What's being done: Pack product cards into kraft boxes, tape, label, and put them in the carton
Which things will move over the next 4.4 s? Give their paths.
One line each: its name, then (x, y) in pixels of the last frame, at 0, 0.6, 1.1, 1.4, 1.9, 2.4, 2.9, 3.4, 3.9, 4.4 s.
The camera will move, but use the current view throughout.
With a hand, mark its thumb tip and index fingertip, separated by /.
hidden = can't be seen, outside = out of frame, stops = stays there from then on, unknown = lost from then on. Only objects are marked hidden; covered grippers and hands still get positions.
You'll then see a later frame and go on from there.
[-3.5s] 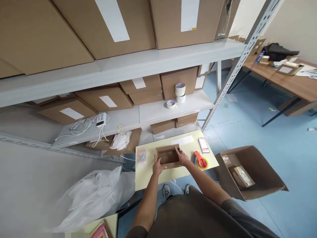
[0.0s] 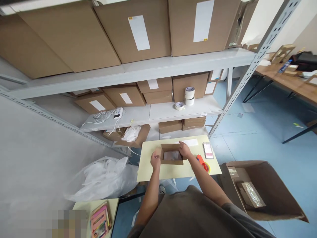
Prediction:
small kraft box: (171, 155) (174, 154) (167, 155) (165, 154) (163, 155) (162, 155) (171, 155) (174, 154) (172, 155) (163, 155)
orange and blue tape dispenser: (203, 164) (203, 164) (203, 164) (203, 164) (203, 164) (203, 164) (199, 161) (200, 161) (198, 160) (176, 154)
left hand: (160, 155)/(156, 151) (169, 167)/(167, 157) (160, 163)/(160, 158) (158, 159)/(155, 150) (159, 158)/(160, 150) (158, 157)/(159, 151) (163, 156)/(163, 151) (164, 155)/(164, 150) (165, 156)/(165, 151) (165, 158)/(165, 152)
right hand: (180, 148)/(178, 141) (185, 157)/(188, 151) (173, 166)/(173, 155) (177, 159)/(176, 154) (176, 160)/(175, 150) (176, 160)/(178, 150) (201, 163)/(201, 160) (195, 164)/(199, 163) (196, 166)/(197, 162) (172, 158)/(174, 155)

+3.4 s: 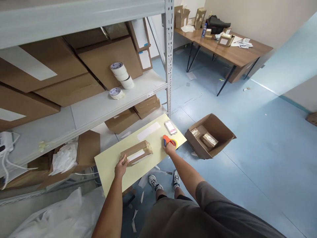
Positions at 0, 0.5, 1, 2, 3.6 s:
small kraft box: (136, 153) (130, 157) (115, 167) (106, 177) (106, 177)
orange and blue tape dispenser: (169, 141) (166, 142) (141, 150) (144, 151) (143, 146)
left hand: (128, 159)/(125, 155) (129, 161)/(127, 155) (129, 162)/(128, 156) (129, 154)/(132, 153) (124, 150)/(128, 151)
right hand: (164, 147)/(168, 144) (165, 149)/(165, 145) (134, 159)/(137, 154) (140, 160)/(140, 155) (134, 151)/(141, 149)

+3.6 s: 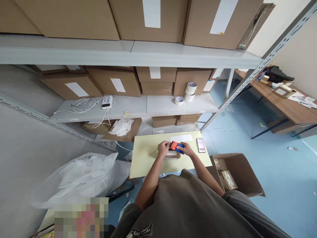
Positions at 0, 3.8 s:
small kraft box: (171, 155) (174, 148)

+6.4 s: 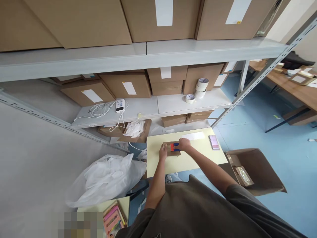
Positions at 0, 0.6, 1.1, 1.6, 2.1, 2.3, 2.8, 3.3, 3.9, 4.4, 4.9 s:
small kraft box: (171, 150) (172, 149) (172, 148) (175, 144) stops
orange and blue tape dispenser: (176, 147) (186, 150) (204, 152) stops
white label strip: (194, 136) (194, 136) (194, 136) (194, 136) (194, 136) (194, 136) (194, 134) (195, 134) (204, 133) (209, 133) (211, 134)
left hand: (168, 145)/(166, 144) (167, 144)/(166, 144) (167, 144)/(166, 144) (169, 142)/(167, 138) (172, 153)/(168, 147) (172, 145)/(167, 141) (188, 137)/(187, 133) (188, 135)/(188, 134) (199, 134)/(197, 133) (209, 132)/(205, 132) (210, 132)/(206, 133)
right hand: (177, 149)/(181, 144) (184, 150)/(186, 148) (198, 151)/(198, 151) (185, 140)/(181, 142) (180, 154)/(180, 150) (187, 148)/(190, 142) (197, 141)/(195, 134) (196, 142)/(194, 136) (208, 132)/(207, 134) (217, 133)/(216, 135) (216, 134)/(216, 136)

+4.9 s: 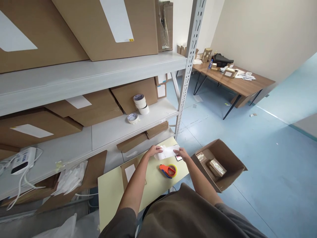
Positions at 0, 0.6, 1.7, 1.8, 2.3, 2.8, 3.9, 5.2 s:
white label strip: (167, 152) (167, 153) (171, 147) (168, 148) (162, 152) stops
single white shipping label: hidden hidden (164, 156) (161, 158) (132, 169) (135, 165) (147, 168) hidden
left hand: (164, 152)/(163, 151) (162, 150)/(161, 151) (160, 149)/(162, 151) (157, 153)/(160, 156) (136, 171)/(137, 170) (140, 169)/(140, 167) (144, 173)/(147, 174) unknown
right hand: (172, 150)/(174, 152) (172, 148)/(174, 150) (169, 152)/(167, 145) (165, 154)/(163, 147) (142, 164)/(142, 163) (148, 170)/(148, 172) (148, 172)/(149, 174) (80, 188)/(88, 183)

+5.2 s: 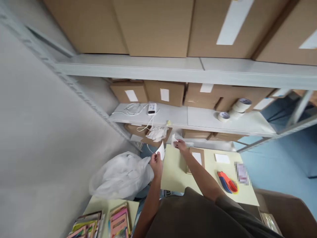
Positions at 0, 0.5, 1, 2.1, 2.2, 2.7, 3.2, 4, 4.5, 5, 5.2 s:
small kraft box: (196, 160) (196, 160) (196, 160) (196, 160) (196, 160) (196, 159) (184, 158) (273, 176) outside outside outside
single white shipping label: hidden (155, 150) (191, 157) (193, 163) (192, 162) (194, 159) hidden hidden hidden hidden hidden
right hand: (174, 141)/(176, 141) (168, 143)/(169, 147) (193, 163)/(194, 166) (196, 169)/(196, 166) (196, 170)/(195, 165) (209, 177)/(208, 172) (189, 165)/(188, 164) (262, 189)/(259, 182) outside unknown

